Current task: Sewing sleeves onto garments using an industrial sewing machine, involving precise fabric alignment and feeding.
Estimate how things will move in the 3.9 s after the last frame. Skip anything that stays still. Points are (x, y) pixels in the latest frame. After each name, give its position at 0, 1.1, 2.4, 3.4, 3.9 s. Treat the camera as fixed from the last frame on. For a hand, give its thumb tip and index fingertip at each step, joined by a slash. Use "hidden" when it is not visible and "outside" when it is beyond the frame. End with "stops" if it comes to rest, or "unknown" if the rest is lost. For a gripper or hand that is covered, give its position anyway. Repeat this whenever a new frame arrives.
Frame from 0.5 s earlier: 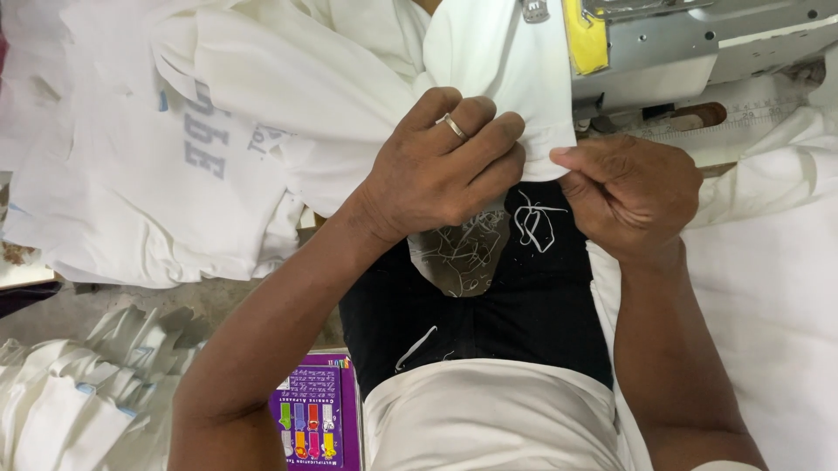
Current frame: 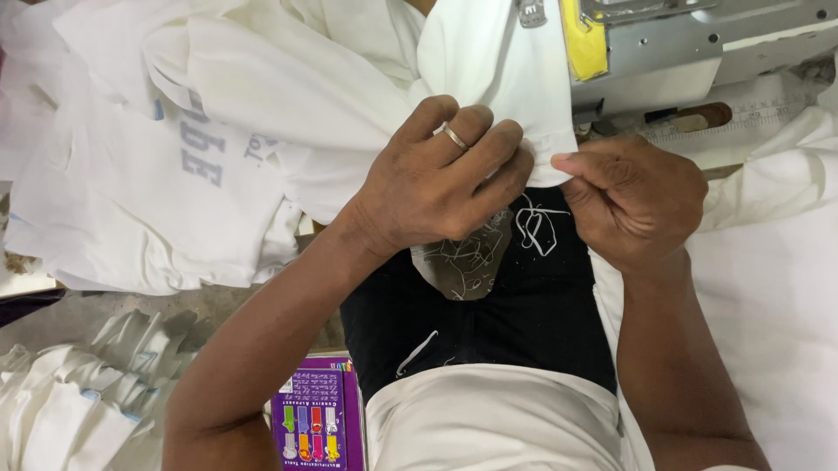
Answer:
white long-sleeved garment: (452, 73) (321, 36) (338, 56) (424, 176) (315, 264)
left hand: (512, 133)/(516, 154) (476, 19)/(473, 59) (295, 28)/(314, 9) (393, 293)/(351, 251) outside
right hand: (568, 168)/(564, 157) (568, 63)/(556, 66) (552, 221)/(550, 207) (476, 224)/(478, 249) (491, 269)/(481, 262)

